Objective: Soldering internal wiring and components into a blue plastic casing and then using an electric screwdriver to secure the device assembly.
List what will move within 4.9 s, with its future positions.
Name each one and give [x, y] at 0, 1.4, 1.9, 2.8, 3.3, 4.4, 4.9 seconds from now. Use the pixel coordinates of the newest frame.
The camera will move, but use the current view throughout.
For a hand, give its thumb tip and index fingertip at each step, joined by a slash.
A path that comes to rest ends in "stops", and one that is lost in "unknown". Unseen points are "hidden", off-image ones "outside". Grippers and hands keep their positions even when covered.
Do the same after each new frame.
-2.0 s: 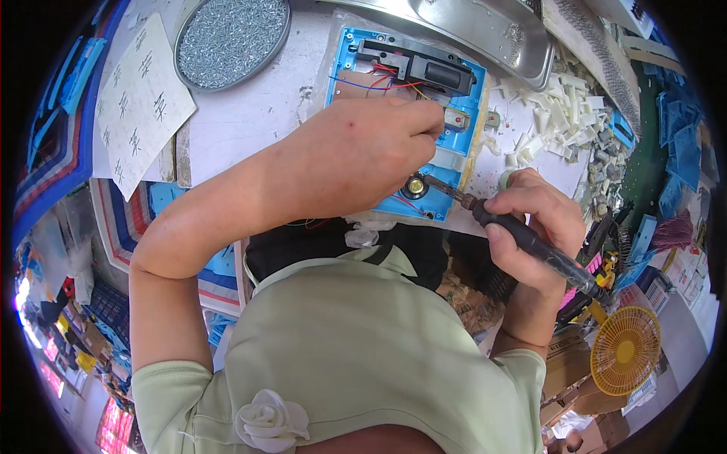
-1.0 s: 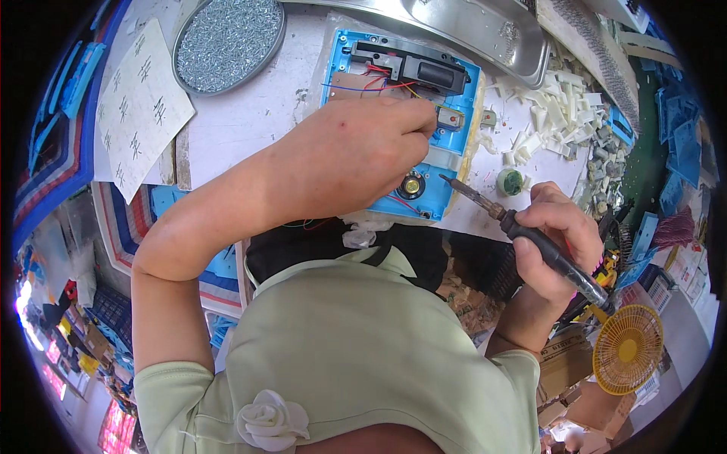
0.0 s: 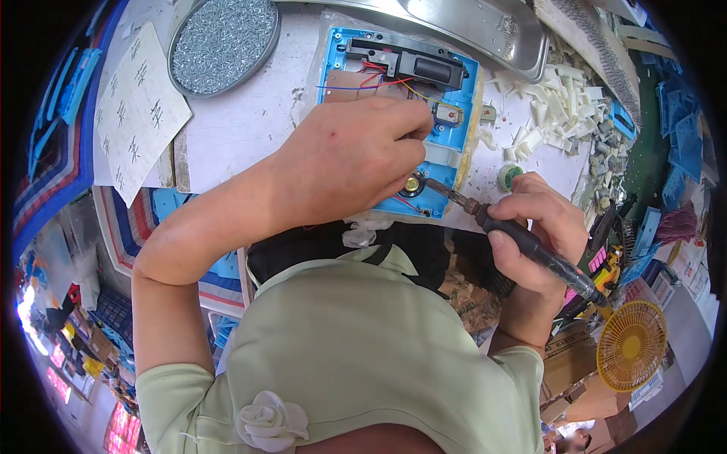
black-handled soldering iron: [517, 234] [549, 246] [559, 238] [520, 171] [503, 159] [524, 171] [564, 215]
left hand: [401, 166]/[398, 160] [399, 173]/[418, 154] [365, 100]/[389, 83] [392, 99]/[385, 88] [396, 93]/[385, 86] [397, 89]/[386, 86] [393, 90]/[379, 87]
right hand: [489, 236]/[499, 208] [531, 246]/[546, 215] [532, 235]/[549, 207] [487, 168]/[508, 144] [487, 162]/[505, 137] [507, 174]/[529, 146] [553, 223]/[578, 198]

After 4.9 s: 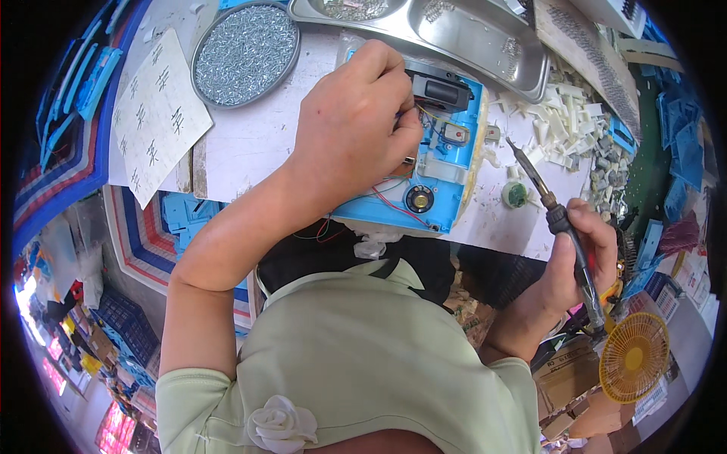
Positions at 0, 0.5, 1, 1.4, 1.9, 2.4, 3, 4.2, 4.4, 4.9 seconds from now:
black-handled soldering iron: [562, 226] [606, 384] [629, 290] [631, 271] stops
left hand: [407, 110]/[395, 107] [390, 96]/[383, 88] [401, 106]/[389, 102] [401, 112]/[395, 103] [406, 113]/[396, 106] [400, 176]/[432, 168] [385, 176]/[410, 167] [421, 151]/[447, 132] stops
right hand: [554, 236]/[578, 212] [608, 382]/[612, 381] [630, 284]/[630, 274] [578, 252]/[595, 235] [465, 203]/[473, 188] [434, 204]/[443, 187] [420, 210]/[432, 200] [472, 138]/[488, 142] [477, 149]/[482, 151] [467, 139]/[488, 135]

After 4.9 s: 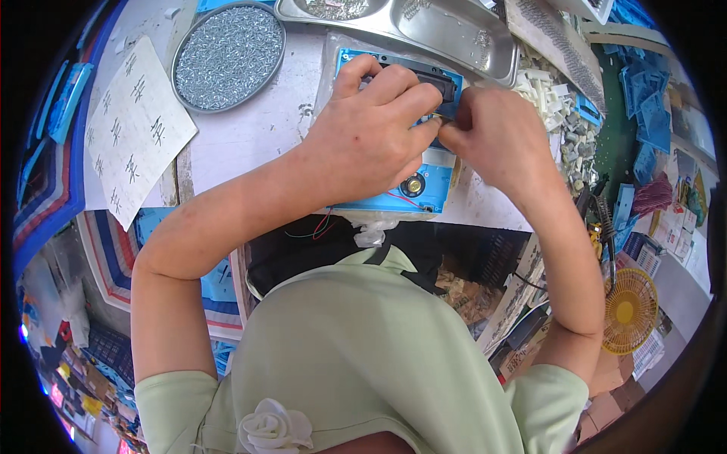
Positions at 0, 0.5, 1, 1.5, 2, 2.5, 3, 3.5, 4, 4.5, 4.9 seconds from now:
blue plastic casing cover: hidden hidden hidden hidden [636, 94] [618, 86] [648, 120] [476, 52] [421, 131] [400, 133] [398, 134]
left hand: [405, 146]/[434, 125] [405, 150]/[435, 129] [415, 136]/[430, 114] [403, 105]/[405, 78] [384, 117]/[391, 87] [391, 119]/[397, 86] [390, 108]/[408, 72] [468, 9]/[457, 3] [388, 151]/[375, 65] [356, 157]/[337, 82] [327, 169]/[332, 121]
right hand: [447, 127]/[466, 122] [451, 126]/[457, 138] [448, 130]/[456, 123] [477, 116]/[486, 104] [612, 108]/[626, 101] [615, 103]/[619, 99] [664, 142]/[669, 141] [545, 93]/[570, 49] [449, 191]/[469, 153] [433, 192]/[443, 146] [450, 183]/[442, 149]

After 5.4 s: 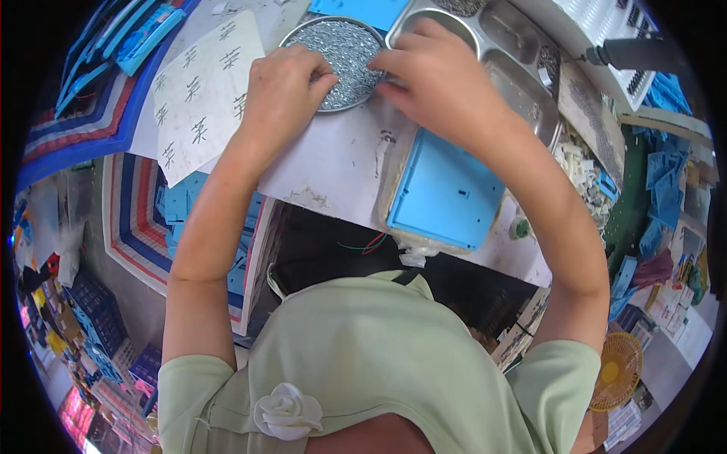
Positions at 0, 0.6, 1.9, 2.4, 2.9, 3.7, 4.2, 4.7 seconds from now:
gray electric screwdriver: [638, 53] [638, 53] [638, 53] [638, 53] hidden hidden hidden [623, 63]
left hand: [328, 76]/[319, 73] [365, 95]/[357, 95] [422, 129]/[417, 117] [367, 76]/[361, 60] [435, 201]/[441, 197] [340, 89]/[338, 75] [316, 75]/[307, 70] [328, 59]/[324, 52]
right hand: [389, 81]/[382, 67] [507, 104]/[507, 99] [498, 185]/[503, 177] [486, 196]/[491, 183] [489, 219]/[498, 204] [490, 222]/[499, 216] [488, 224]/[489, 212] unknown

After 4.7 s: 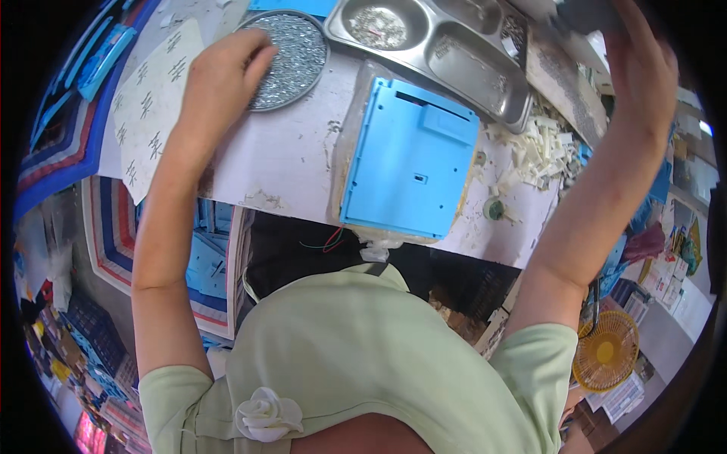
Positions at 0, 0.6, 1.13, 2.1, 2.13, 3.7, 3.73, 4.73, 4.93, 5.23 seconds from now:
gray electric screwdriver: [593, 15] [615, 257] [607, 271] [584, 320] [580, 315] [615, 157] [615, 156] [615, 186] [588, 77] [559, 68]
left hand: [275, 53]/[271, 46] [406, 207]/[410, 198] [384, 179]/[360, 168] [410, 186]/[387, 179] [398, 170]/[371, 165] [400, 205]/[392, 183] [399, 205]/[391, 184] [378, 168]/[375, 144] [278, 82]/[269, 75] [281, 70]/[271, 75]

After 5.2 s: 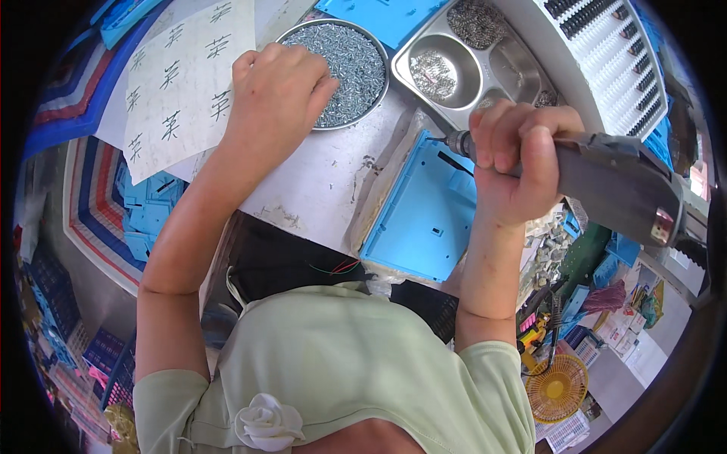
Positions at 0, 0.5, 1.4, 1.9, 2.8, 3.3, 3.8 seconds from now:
gray electric screwdriver: [585, 176] [573, 210] [562, 320] [522, 317] [521, 373] [483, 367] [572, 317]
left hand: [331, 86]/[319, 87] [367, 153]/[367, 146] [391, 204]/[393, 192] [334, 87]/[326, 76] [380, 248]/[379, 241] [336, 219]/[368, 171] [418, 235]/[444, 224]
right hand: [528, 128]/[530, 123] [505, 174]/[516, 166] [560, 336]/[550, 266] [412, 286]/[445, 259] [515, 384]/[502, 335] [358, 316]/[390, 309] [555, 288]/[562, 272]

